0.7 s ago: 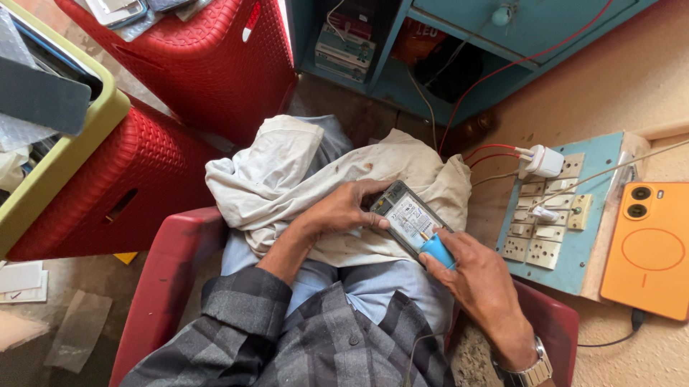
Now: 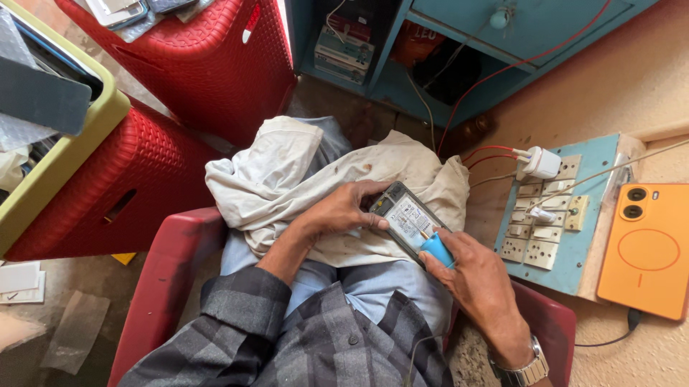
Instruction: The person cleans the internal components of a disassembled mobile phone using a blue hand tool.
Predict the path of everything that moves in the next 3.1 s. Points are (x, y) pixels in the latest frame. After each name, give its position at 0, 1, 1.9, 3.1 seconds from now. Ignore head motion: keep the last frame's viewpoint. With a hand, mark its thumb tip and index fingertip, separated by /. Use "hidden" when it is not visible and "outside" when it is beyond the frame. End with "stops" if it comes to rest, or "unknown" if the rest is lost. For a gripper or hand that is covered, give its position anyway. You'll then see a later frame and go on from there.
disassembled mobile phone: (416, 225) (415, 225) (415, 225) (416, 208)
blue hand tool: (440, 254) (441, 254) (442, 254) (512, 271)
left hand: (387, 230)/(397, 183) (386, 230)/(396, 183) (386, 230)/(397, 184) (375, 192)/(381, 165)
right hand: (424, 255)/(437, 230) (426, 256)/(438, 231) (427, 256)/(438, 230) (501, 260)/(509, 235)

